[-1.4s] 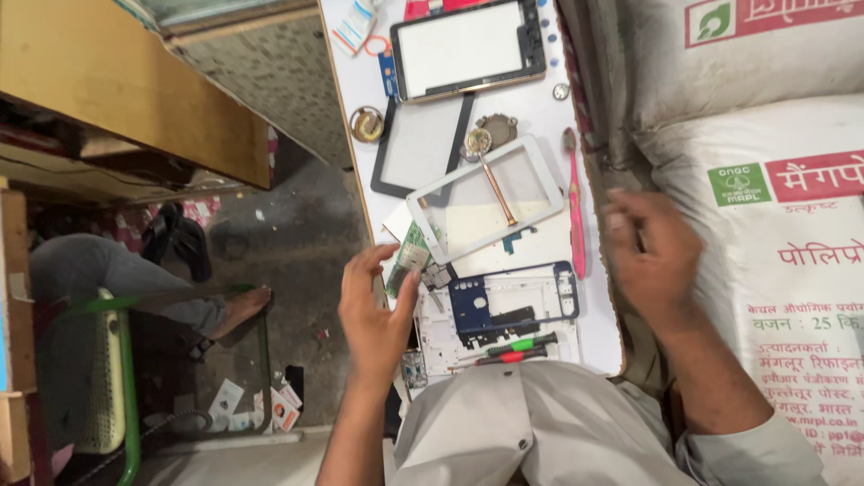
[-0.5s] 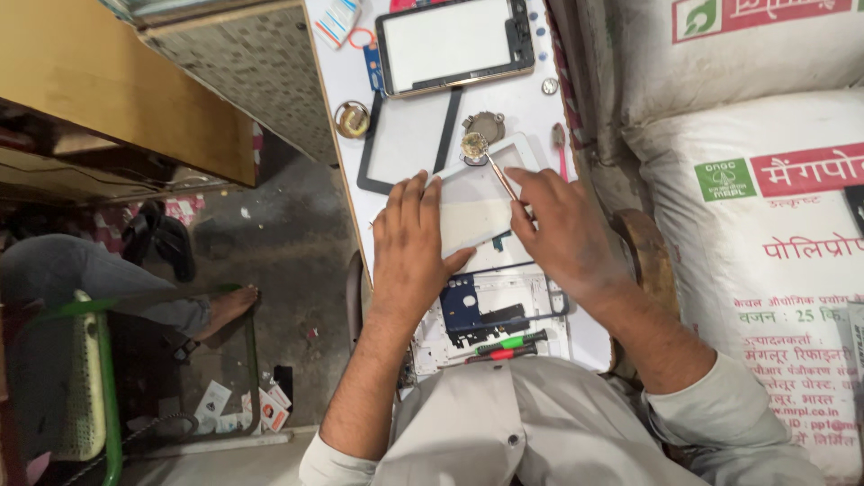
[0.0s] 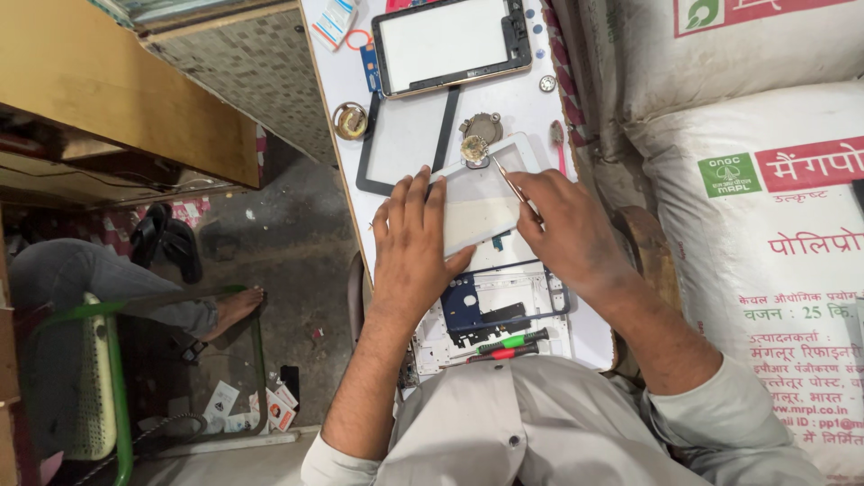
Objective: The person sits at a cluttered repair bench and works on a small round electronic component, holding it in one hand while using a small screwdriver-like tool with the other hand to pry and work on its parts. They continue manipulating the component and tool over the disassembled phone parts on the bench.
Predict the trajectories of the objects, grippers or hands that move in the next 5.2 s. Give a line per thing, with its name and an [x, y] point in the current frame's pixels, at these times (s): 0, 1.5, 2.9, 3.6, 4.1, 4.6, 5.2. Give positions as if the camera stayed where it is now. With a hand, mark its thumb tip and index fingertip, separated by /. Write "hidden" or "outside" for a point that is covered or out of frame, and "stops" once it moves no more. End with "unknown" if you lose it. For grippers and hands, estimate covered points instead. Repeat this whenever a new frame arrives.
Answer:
copper precision screwdriver: [517, 190] [623, 242] [580, 230] [512, 118] [516, 131] [481, 111] [496, 97]
white-framed tablet touch glass: [477, 204] [481, 240] [469, 239] stops
small round black component: [475, 161] [475, 161] [524, 229] [462, 139] [435, 147] [442, 145] [450, 135]
round silver metal disc: [474, 147] [474, 147] [508, 218] [426, 227] [407, 221] [409, 218] [398, 205]
left hand: [469, 249]/[438, 181] [459, 290]/[443, 228] [492, 233]/[483, 235] [440, 236]/[434, 243] [434, 228]/[429, 232] [432, 227]/[427, 233] [425, 210]/[415, 217]
right hand: [523, 207]/[510, 174] [599, 259]/[586, 239] [526, 258]/[543, 221] [486, 148]/[481, 130] [481, 165]/[485, 141] [453, 159]/[459, 133] [466, 145]/[471, 119]

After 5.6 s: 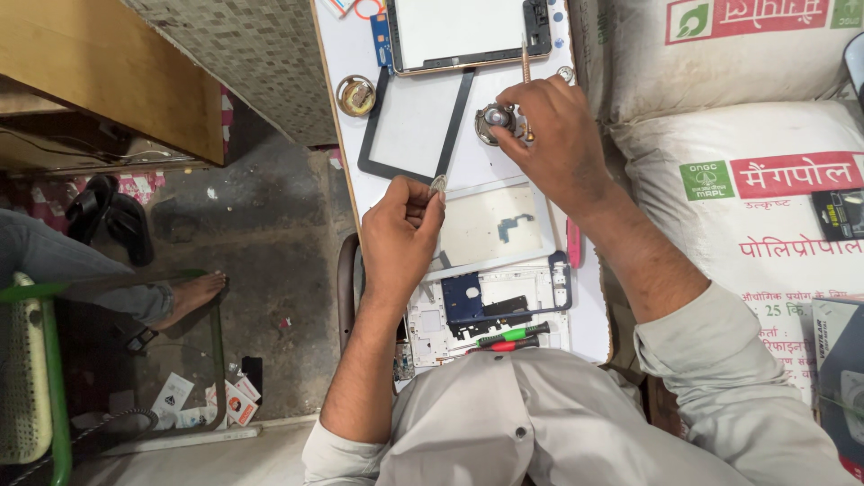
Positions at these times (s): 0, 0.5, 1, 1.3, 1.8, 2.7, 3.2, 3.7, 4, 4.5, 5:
copper precision screwdriver: [527, 84] [520, 84] [515, 81] [524, 83] [521, 91] [528, 101] [521, 99] [555, 88] [526, 87] [509, 119] [524, 110]
small round black component: [495, 116] [497, 120] [497, 121] [503, 122] [504, 130] [507, 123] [507, 122] [508, 121] [507, 124] [505, 131] [503, 137]
right hand: [493, 134]/[501, 103] [498, 128]/[501, 113] [493, 132]/[499, 111] [501, 139]/[506, 116] [500, 145]/[503, 123] [509, 134]/[515, 128] [516, 128]/[510, 124] [525, 114]/[528, 104] [502, 134]/[510, 116] [497, 153]/[502, 144] [502, 156]/[508, 135]

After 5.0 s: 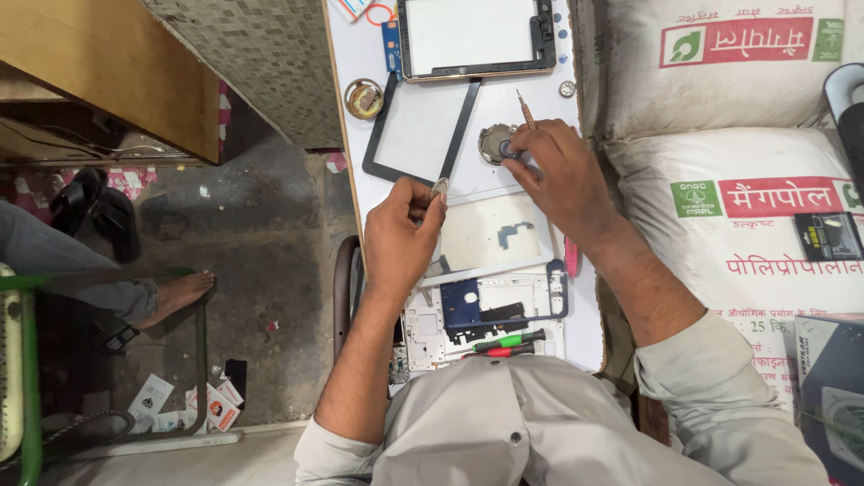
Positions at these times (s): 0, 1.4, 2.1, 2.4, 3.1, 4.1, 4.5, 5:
copper precision screwdriver: [531, 123] [546, 106] [523, 119] [529, 114] [568, 120] [590, 259] [573, 276] [571, 282]
small round black component: [509, 149] [515, 132] [506, 151] [508, 150] [524, 149] [548, 287] [539, 303] [542, 311]
left hand: [443, 197]/[432, 205] [444, 195]/[433, 203] [446, 194]/[433, 201] [447, 175]/[430, 185] [471, 177]/[460, 159] [543, 297]/[546, 296] [528, 310]/[528, 301] [530, 312]/[531, 310]
right hand: [507, 167]/[514, 147] [522, 140]/[525, 129] [499, 169]/[506, 138] [507, 164]/[509, 135] [537, 149]/[541, 133] [565, 292]/[573, 271] [562, 305]/[555, 290] [562, 313]/[555, 295]

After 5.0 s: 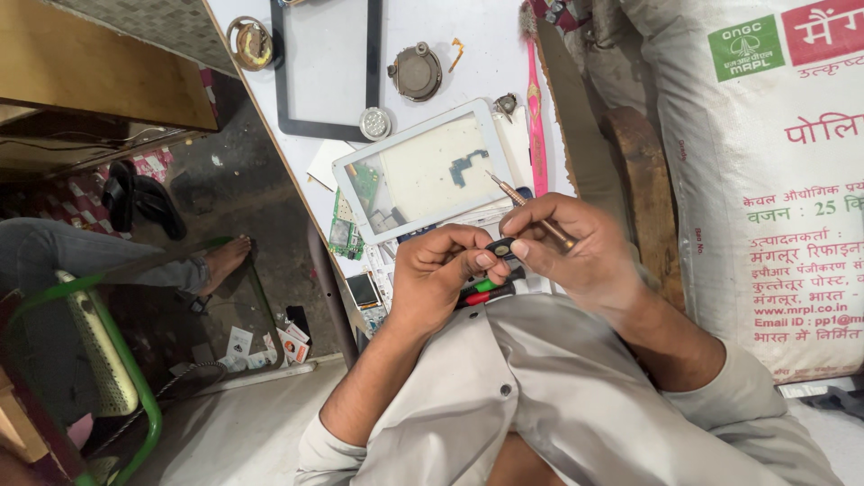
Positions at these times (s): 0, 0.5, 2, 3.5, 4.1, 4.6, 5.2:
copper precision screwdriver: [531, 211] [526, 208] [530, 198] [527, 199] [520, 211] [513, 214] [512, 214]
small round black component: [501, 248] [499, 245] [489, 231] [487, 244] [484, 251] [491, 255] [496, 258]
left hand: [488, 252]/[491, 249] [487, 250]/[491, 247] [472, 249]/[464, 218] [469, 255]/[461, 245] [463, 258]/[455, 250] [469, 265]/[467, 262] [461, 267]/[463, 260]
right hand: [522, 249]/[514, 228] [520, 248]/[506, 235] [508, 241]/[500, 217] [503, 247]/[501, 232] [502, 260]/[497, 236] [511, 250]/[508, 240] [514, 250]/[512, 244]

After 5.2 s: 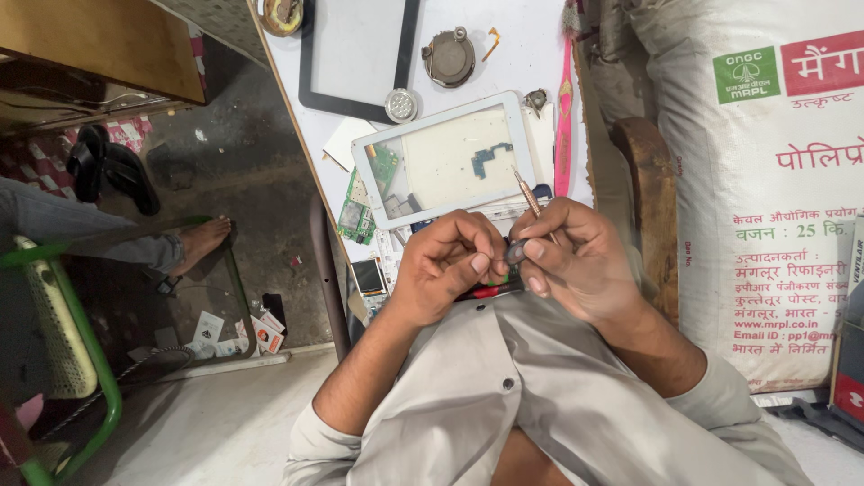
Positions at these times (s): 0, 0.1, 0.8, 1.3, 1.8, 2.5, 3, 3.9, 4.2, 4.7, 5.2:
copper precision screwdriver: [536, 209] [543, 203] [549, 225] [578, 208] [536, 234] [533, 223] [540, 226] [556, 202] [589, 193] [587, 184] [579, 181]
small round black component: [516, 251] [517, 247] [499, 220] [479, 176] [489, 175] [491, 181] [483, 177] [495, 185] [507, 196] stops
left hand: [482, 257]/[484, 251] [479, 254]/[479, 243] [492, 233]/[487, 229] [469, 182]/[455, 166] [478, 185]/[485, 158] [478, 185]/[485, 163] [480, 188]/[458, 188] [486, 195]/[479, 187] [508, 213]/[496, 197] [512, 208]/[502, 167] [511, 207]/[504, 170]
right hand: [534, 245]/[533, 238] [538, 242]/[537, 234] [509, 242]/[520, 235] [591, 226]/[553, 222] [542, 283]/[521, 218] [531, 271]/[519, 209] [541, 278]/[525, 211] [534, 249]/[537, 195] [516, 228]/[534, 196] [517, 203]/[528, 193] [506, 220]/[524, 190]

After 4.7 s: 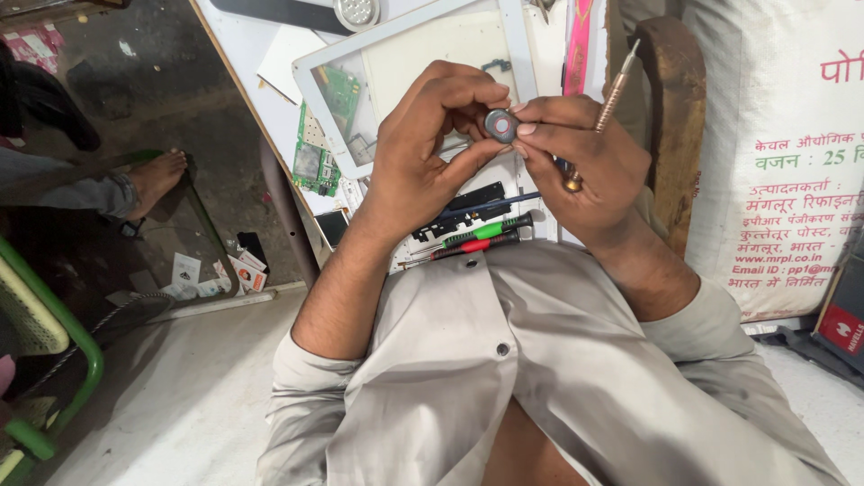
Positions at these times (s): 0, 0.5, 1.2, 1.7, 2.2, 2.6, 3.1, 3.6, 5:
copper precision screwdriver: [605, 115] [596, 111] [585, 109] [569, 164] [572, 81] [572, 83] [570, 83] [563, 66] [560, 116]
small round black component: [501, 126] [507, 130] [518, 150] [503, 137] [499, 78] [503, 87] [501, 103] [497, 106] [456, 59]
left hand: [508, 146]/[496, 92] [507, 145]/[499, 97] [506, 155]/[495, 147] [488, 136]/[491, 132] [490, 81]/[482, 75] [489, 87]/[486, 81] [483, 105]/[484, 108] [480, 101]/[479, 107] [432, 54]/[434, 63]
right hand: [514, 139]/[529, 128] [500, 162]/[524, 124] [536, 154]/[535, 143] [535, 154]/[534, 147] [519, 89]/[513, 66] [515, 100]/[513, 70] [518, 105]/[513, 76] [515, 113]/[508, 85] [570, 134]/[502, 99]

